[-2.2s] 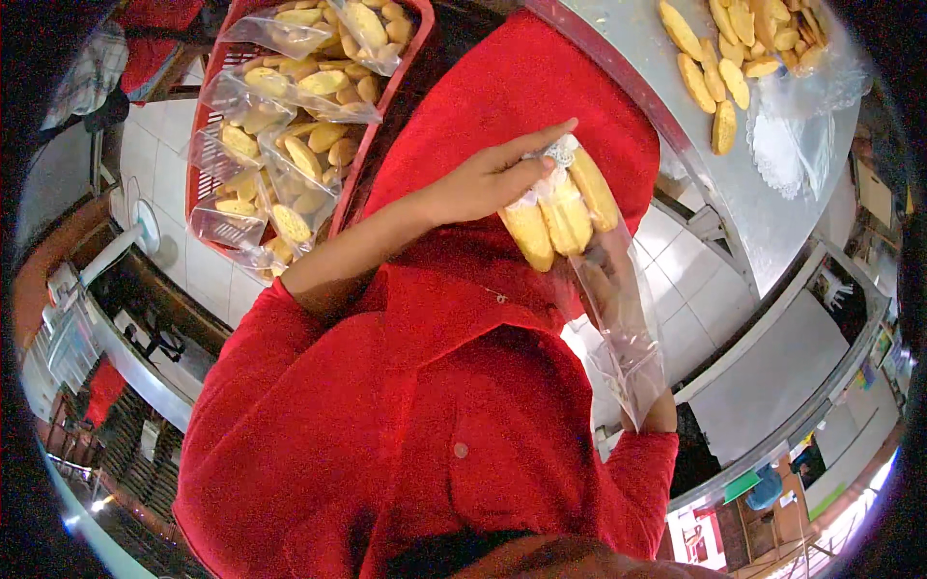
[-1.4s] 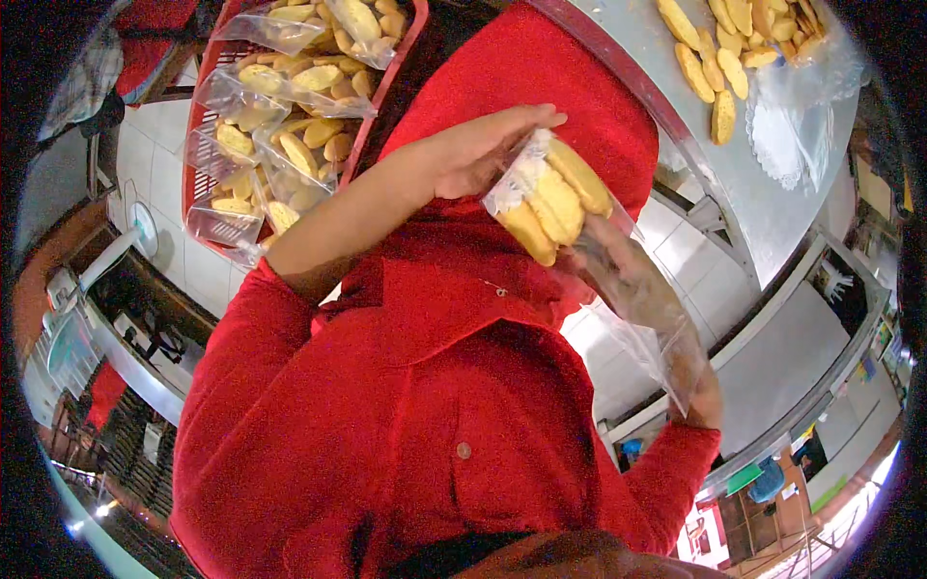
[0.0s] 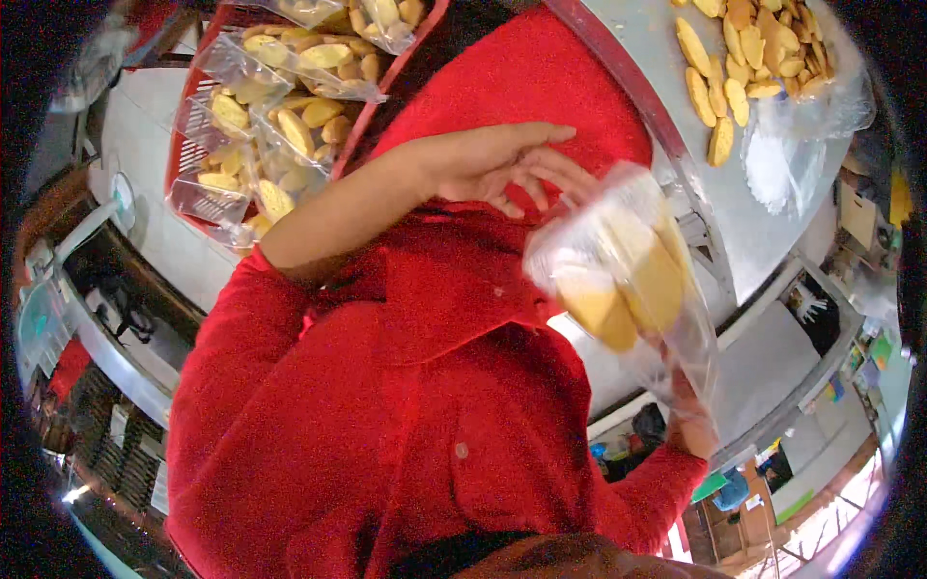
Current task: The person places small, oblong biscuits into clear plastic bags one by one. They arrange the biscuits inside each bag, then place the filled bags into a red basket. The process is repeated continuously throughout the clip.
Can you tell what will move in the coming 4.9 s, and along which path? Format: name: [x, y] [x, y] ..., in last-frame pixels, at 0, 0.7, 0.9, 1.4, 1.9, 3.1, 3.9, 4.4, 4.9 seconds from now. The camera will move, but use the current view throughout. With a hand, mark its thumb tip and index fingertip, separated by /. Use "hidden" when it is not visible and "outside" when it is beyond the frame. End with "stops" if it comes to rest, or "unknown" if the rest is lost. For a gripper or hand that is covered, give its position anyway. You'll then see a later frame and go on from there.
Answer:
clear plastic bag of biscuits: [626, 282] [633, 294] [618, 279] [612, 244] [564, 244] [478, 135] [729, 245] [701, 215] [605, 140]
left hand: [573, 136]/[594, 194] [616, 174]/[626, 207] [604, 183]/[615, 194] [556, 186]/[592, 123] [529, 186]/[567, 123] [419, 9]/[466, 14] [678, 130]/[714, 172] [632, 80]/[660, 123] [506, 19]/[582, 44]
right hand: [611, 299]/[614, 232] [611, 348]/[615, 295] [594, 317]/[598, 283] [604, 289]/[582, 234] [525, 287]/[513, 235] [710, 360]/[704, 299] [785, 300]/[759, 266] [787, 316]/[765, 277] [690, 425]/[754, 319]

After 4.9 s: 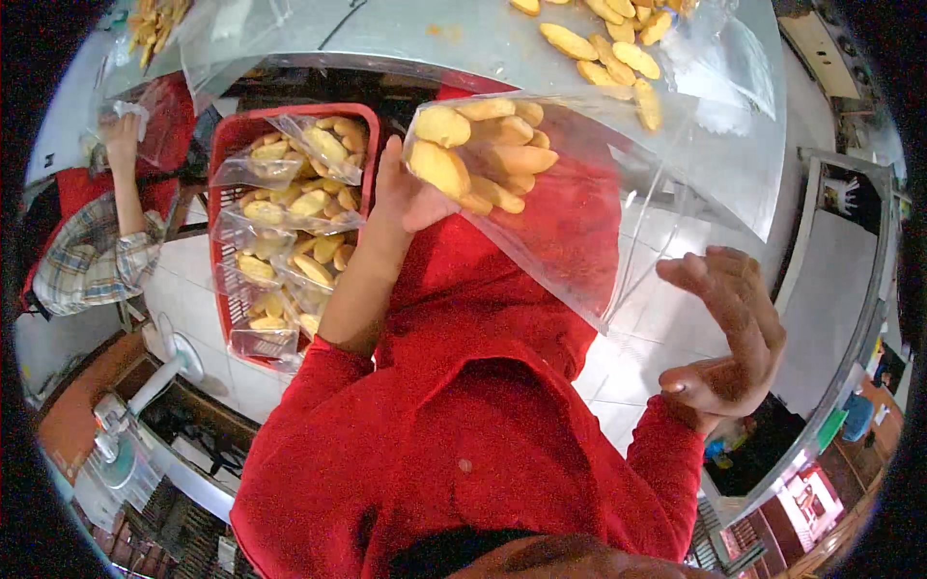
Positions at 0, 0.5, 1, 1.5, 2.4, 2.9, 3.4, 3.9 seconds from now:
clear plastic bag of biscuits: [524, 181] [523, 192] [538, 233] [541, 257] [529, 261] [525, 255] [543, 79] outside
left hand: [397, 134]/[467, 114] [444, 152]/[465, 137] [475, 197]/[484, 143] [489, 224]/[497, 178] [467, 220]/[484, 167] [461, 198]/[465, 147] [393, 16]/outside unknown
right hand: [653, 401]/[689, 270] [611, 272]/[591, 234] [538, 269]/[526, 220] [544, 268]/[500, 239] [508, 258]/[499, 233] [515, 281]/[502, 268] [603, 133]/[574, 100] [674, 213]/[671, 191]

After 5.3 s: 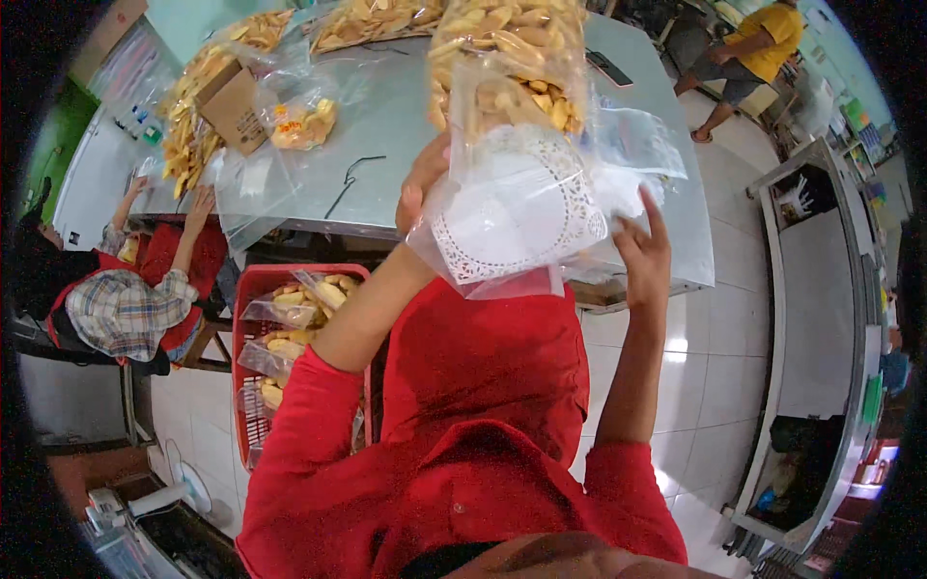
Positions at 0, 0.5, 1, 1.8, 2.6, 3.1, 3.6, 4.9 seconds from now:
clear plastic bag with paper doily: [507, 195] [436, 156] [522, 239] [511, 280] [518, 289] [522, 293] [524, 295] [497, 288]
left hand: [478, 235]/[465, 177] [353, 175]/[360, 133] [511, 322]/[517, 295] [442, 221]/[488, 209] [515, 249]/[511, 210] [524, 248]/[525, 215] [527, 257]/[530, 224] [433, 231]/[477, 210]
right hand: [609, 238]/[635, 197] [582, 214]/[571, 201] [503, 266]/[514, 220] [480, 246]/[481, 220] [478, 217]/[506, 191] [479, 225]/[510, 198] [484, 227]/[515, 198] [456, 259]/[466, 217]

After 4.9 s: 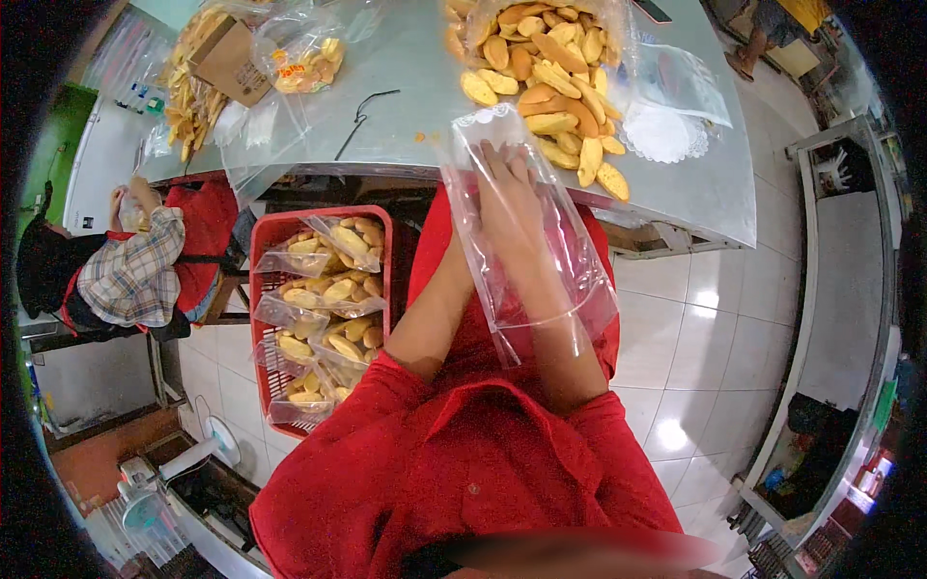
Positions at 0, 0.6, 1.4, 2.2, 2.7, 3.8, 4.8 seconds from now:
clear plastic bag with paper doily: [521, 232] [370, 230] [468, 222] [367, 217] [369, 212] [469, 233] [481, 234]
oblong yellow biscuit: [613, 181] [616, 166] [431, 196] [318, 212] [318, 197] [428, 166] hidden
oblong yellow biscuit: [478, 90] [478, 90] [478, 90] [509, 125] [419, 225] [406, 192] hidden
left hand: [447, 169]/[498, 145] [278, 232]/[317, 197] [388, 180]/[424, 146] [276, 224]/[313, 189] [287, 219]/[315, 177] [402, 190]/[431, 160] [395, 190]/[429, 161]
right hand: [474, 199]/[484, 153] [615, 172]/[629, 163] [457, 230]/[442, 203] [519, 135]/[529, 134] [450, 228]/[442, 196] [421, 215]/[407, 184] [423, 214]/[409, 169]

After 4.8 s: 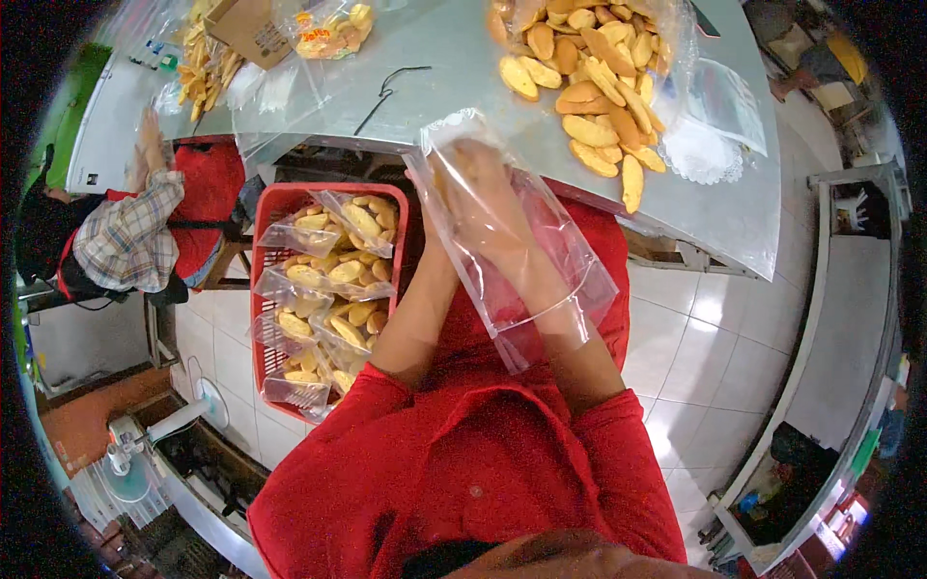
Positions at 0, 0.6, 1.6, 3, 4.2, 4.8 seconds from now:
clear plastic bag with paper doily: [507, 234] [346, 207] [388, 189] [446, 211] [404, 228] [405, 215]
oblong yellow biscuit: hidden [308, 182] [348, 154] [414, 146] [359, 176] [350, 164]
oblong yellow biscuit: hidden [295, 208] [329, 177] [384, 157] [344, 198] [337, 191]
oblong yellow biscuit: [540, 72] [548, 72] [461, 217] [360, 178] [323, 207] [317, 198]
left hand: [419, 175]/[460, 148] [260, 213]/[293, 168] [300, 183]/[338, 142] [365, 172]/[391, 140] [316, 201]/[342, 167] [304, 195]/[340, 154]
right hand: [447, 205]/[438, 156] [529, 110]/[536, 110] [481, 224]/[463, 178] [390, 219]/[379, 180] [594, 146]/[606, 123] [621, 129]/[611, 121]

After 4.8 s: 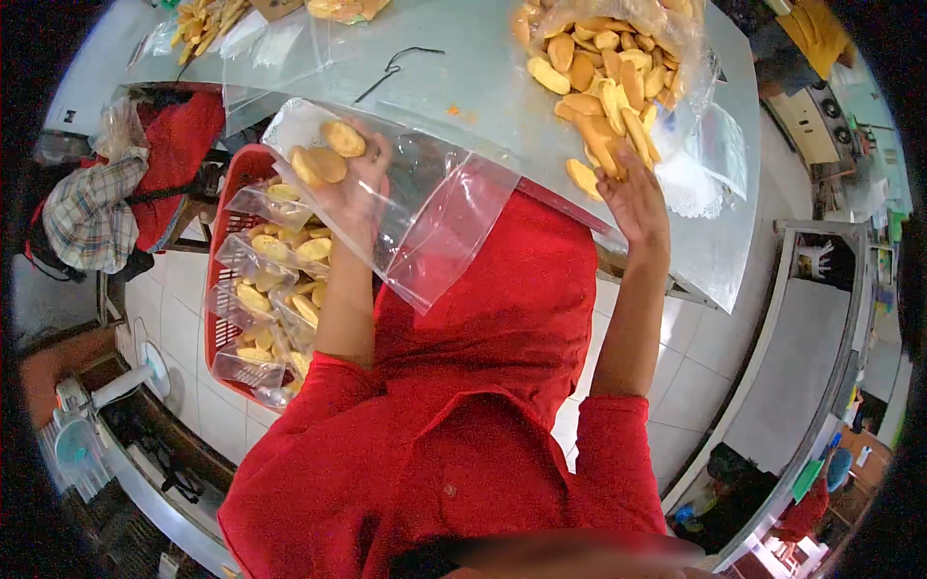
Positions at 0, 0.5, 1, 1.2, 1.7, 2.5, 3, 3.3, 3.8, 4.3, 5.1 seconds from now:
clear plastic bag with paper doily: [391, 200] [431, 183] [464, 202] [405, 193] [396, 219] [407, 201] [448, 201] [476, 223] [490, 260] [481, 266] [435, 239]
oblong yellow biscuit: [343, 138] [396, 119] hidden hidden hidden hidden hidden hidden hidden hidden hidden
oblong yellow biscuit: [326, 164] [376, 136] hidden hidden hidden hidden hidden hidden hidden hidden hidden
oblong yellow biscuit: [306, 168] [357, 143] [394, 156] [333, 158] [318, 182] [326, 165] [374, 160] [414, 178] hidden hidden hidden
pair of oblong golden biscuits: [601, 148] [402, 190] [408, 134] [360, 138] [348, 159] [356, 143] [402, 140] [444, 161] [463, 201] [455, 213] [399, 194]
oblong yellow biscuit: hidden [633, 190] [633, 190] [633, 190] [627, 164] [635, 156] [436, 223] [446, 219] [437, 212] [406, 224] [372, 220]
left hand: [289, 163]/[334, 125] [331, 142]/[383, 105] [399, 147]/[425, 119] [306, 158]/[353, 125] [294, 176]/[343, 140] [300, 160]/[352, 128] [343, 161]/[396, 121] [376, 178]/[410, 143] [427, 209]/[421, 185] [416, 217]/[410, 194] [344, 202]/[358, 183]
right hand: [623, 154]/[613, 143] [445, 222]/[441, 168] [423, 177]/[431, 131] [471, 247]/[454, 221] [611, 166]/[634, 135] [637, 152]/[625, 131] [464, 251]/[450, 214] [482, 251]/[471, 205] [458, 235]/[461, 195] [436, 257]/[424, 220] [636, 190]/[649, 191]

